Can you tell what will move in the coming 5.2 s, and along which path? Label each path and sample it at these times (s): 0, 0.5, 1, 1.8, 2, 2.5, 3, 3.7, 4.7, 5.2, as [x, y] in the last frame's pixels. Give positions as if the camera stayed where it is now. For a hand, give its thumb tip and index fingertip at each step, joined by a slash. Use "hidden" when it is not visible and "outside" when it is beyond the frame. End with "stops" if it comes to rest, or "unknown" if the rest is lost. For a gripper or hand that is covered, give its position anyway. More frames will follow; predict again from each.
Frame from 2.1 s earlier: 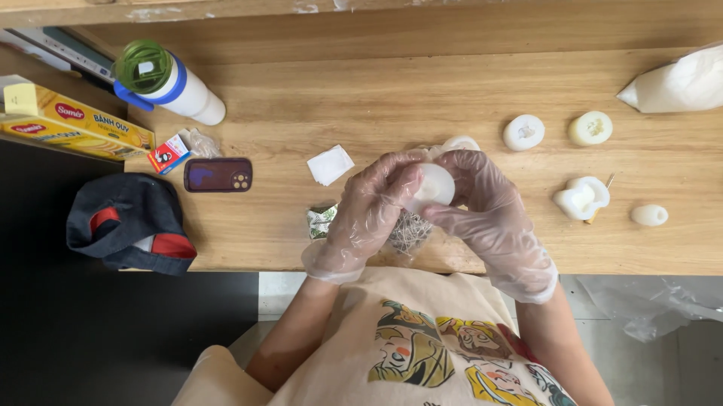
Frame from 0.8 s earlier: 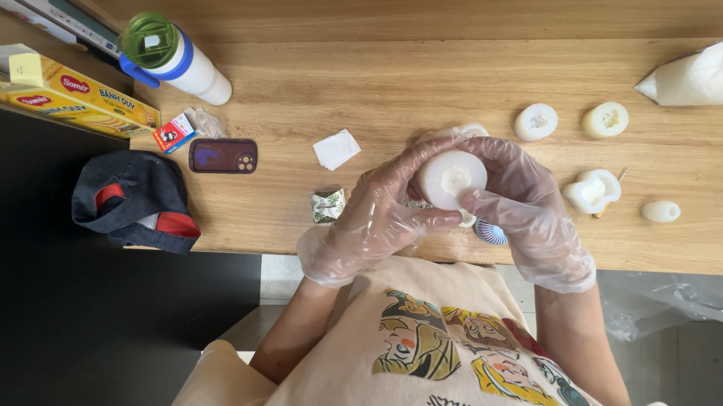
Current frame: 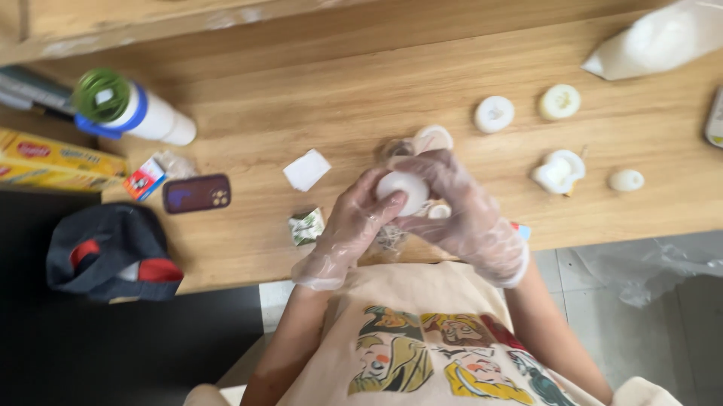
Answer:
small round white silicone mold: [402, 192] [475, 182] [480, 170] hidden hidden hidden hidden hidden hidden hidden
large lobed white silicone mold: [559, 171] [559, 171] [544, 177] [519, 148] [525, 134] [518, 141] [518, 150] [527, 152] [523, 143] [517, 133]
left hand: [397, 196]/[396, 161] [481, 186]/[469, 169] [490, 176]/[465, 149] [518, 138]/[512, 125] [520, 125]/[508, 112] [508, 129]/[500, 110] [494, 135]/[483, 103] [488, 123]/[493, 122] [454, 113]/[519, 107] [448, 107]/[513, 88]
right hand: [398, 224]/[402, 161] [546, 193]/[569, 170] [557, 171]/[558, 170] [551, 136]/[537, 111] [531, 143]/[532, 96] [533, 140]/[534, 93] [563, 114]/[545, 113] [585, 114]/[556, 119] [575, 122]/[626, 56] [560, 136]/[571, 116]

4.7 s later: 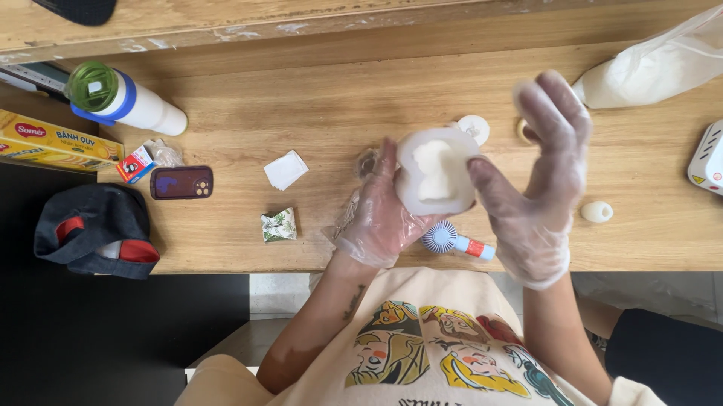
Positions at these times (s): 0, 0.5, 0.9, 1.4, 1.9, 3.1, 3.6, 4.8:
large lobed white silicone mold: [436, 171] [434, 160] [447, 154] [450, 152] [443, 152] [426, 183] [422, 184] [401, 174]
left hand: [384, 134]/[452, 133] [370, 129]/[443, 115] [410, 155]/[440, 130] [432, 195]/[432, 134] [423, 192]/[421, 132] [414, 160]/[413, 151] [397, 151]/[402, 151] [398, 154]/[397, 162]
right hand: [466, 158]/[509, 100] [468, 169]/[479, 150] [484, 164]/[482, 159] [486, 158]/[484, 150] [480, 159]/[481, 155] [462, 153]/[461, 144] [461, 159]/[471, 141] [409, 191]/[409, 159]

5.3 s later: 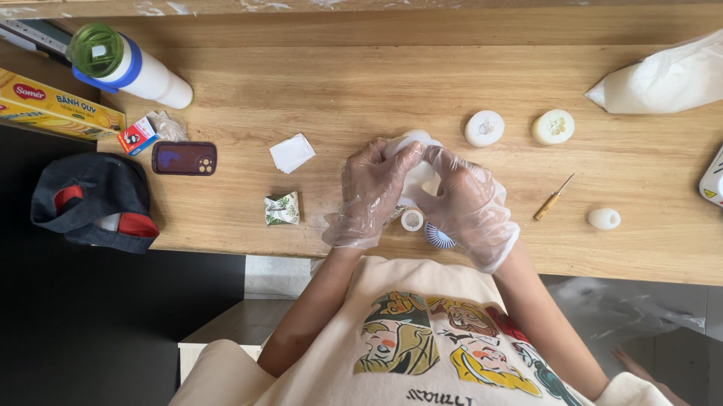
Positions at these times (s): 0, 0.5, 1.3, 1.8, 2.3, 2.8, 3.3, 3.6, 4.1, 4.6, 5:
large lobed white silicone mold: [416, 167] [428, 157] [449, 173] [446, 177] [454, 175] [462, 183] [459, 182] [455, 182] [426, 176] [421, 172] [417, 170]
left hand: [417, 146]/[410, 152] [418, 135]/[416, 139] [437, 156]/[436, 141] [442, 168]/[431, 138] [431, 158]/[431, 129] [446, 171]/[447, 134] [435, 164]/[442, 132] [431, 167]/[436, 134] [384, 141]/[433, 135] [375, 139]/[426, 125] [378, 142]/[427, 126]
right hand: [406, 192]/[420, 149] [428, 173]/[438, 140] [460, 179]/[524, 142] [468, 170]/[462, 134] [475, 158]/[462, 142] [453, 165]/[465, 148] [460, 163]/[457, 141] [455, 161]/[448, 139] [446, 186]/[473, 118] [409, 229]/[426, 169] [398, 231]/[418, 164]

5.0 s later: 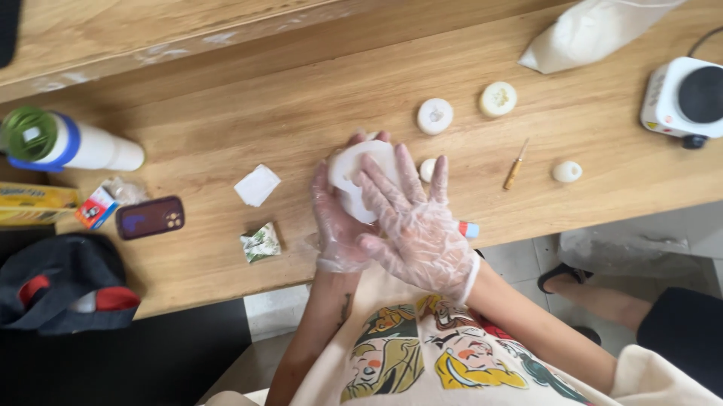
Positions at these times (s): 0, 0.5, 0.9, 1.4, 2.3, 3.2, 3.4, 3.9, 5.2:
large lobed white silicone mold: [364, 179] [410, 158] [432, 151] [425, 149] [334, 196] [296, 221] [300, 217] [317, 230] [294, 243]
left hand: [321, 162]/[363, 136] [364, 138]/[405, 122] [392, 127]/[430, 116] [381, 124]/[424, 114] [307, 198]/[288, 162] [289, 205]/[293, 183] [287, 210]/[298, 182] [289, 234]/[297, 183] [249, 195]/[309, 187]
right hand: [361, 241]/[363, 173] [390, 223]/[401, 156] [416, 204]/[430, 148] [422, 206]/[421, 163] [355, 195]/[352, 159] [308, 226]/[311, 186] [315, 216]/[321, 183] [311, 216]/[318, 202] [279, 275]/[281, 197]

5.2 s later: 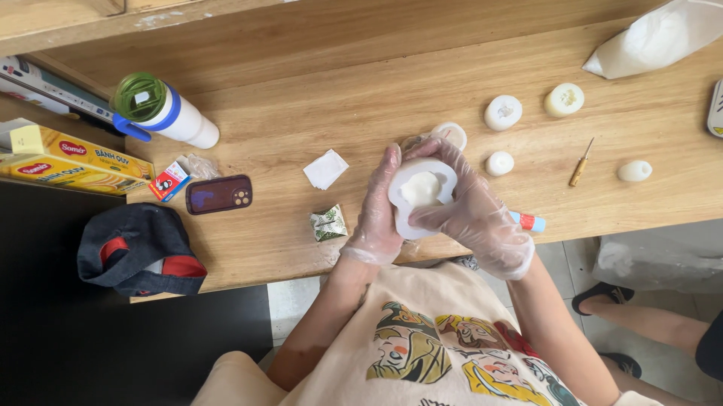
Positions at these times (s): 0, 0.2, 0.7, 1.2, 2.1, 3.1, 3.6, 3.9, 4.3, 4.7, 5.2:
large lobed white silicone mold: [421, 196] [419, 194] [426, 200] [410, 177] [414, 184] [437, 194] [419, 182] [419, 181] [420, 170] [408, 174] [407, 173]
left hand: [385, 147]/[433, 148] [380, 148]/[429, 145] [395, 154]/[439, 153] [360, 164]/[397, 119] [374, 186]/[417, 126] [396, 155]/[434, 141] [381, 148]/[425, 142] [380, 154]/[421, 143] [377, 158]/[410, 130] [363, 150]/[406, 127] [363, 146]/[407, 126]
right hand: [412, 222]/[417, 151] [411, 204]/[410, 157] [405, 199]/[424, 141] [435, 173]/[428, 153] [409, 176]/[420, 160] [441, 175]/[426, 115] [440, 220]/[412, 163] [437, 216]/[411, 165] [426, 205]/[422, 150] [418, 216]/[398, 164] [425, 220]/[409, 158]

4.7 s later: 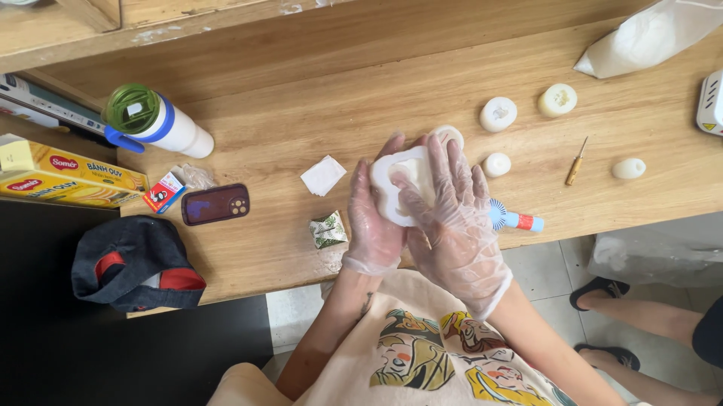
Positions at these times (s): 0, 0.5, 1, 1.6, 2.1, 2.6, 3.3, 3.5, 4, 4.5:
large lobed white silicone mold: [404, 185] [403, 184] [405, 186] [425, 190] [477, 186] [554, 166] [566, 150] stops
left hand: [358, 162]/[401, 137] [357, 157]/[401, 136] [353, 158]/[399, 128] [376, 165]/[421, 130] [398, 181]/[426, 174] [334, 193]/[354, 191] [441, 185]/[437, 181] [435, 182]/[429, 182] [442, 182]/[440, 186] [461, 146]/[451, 147]
right hand: [416, 226]/[393, 177] [422, 230]/[405, 169] [419, 196]/[432, 153] [425, 181]/[423, 166] [504, 181]/[480, 189] [563, 160]/[559, 167] [582, 174]/[577, 169] [604, 187]/[596, 184] [593, 185]/[582, 181] [563, 187]/[553, 184]

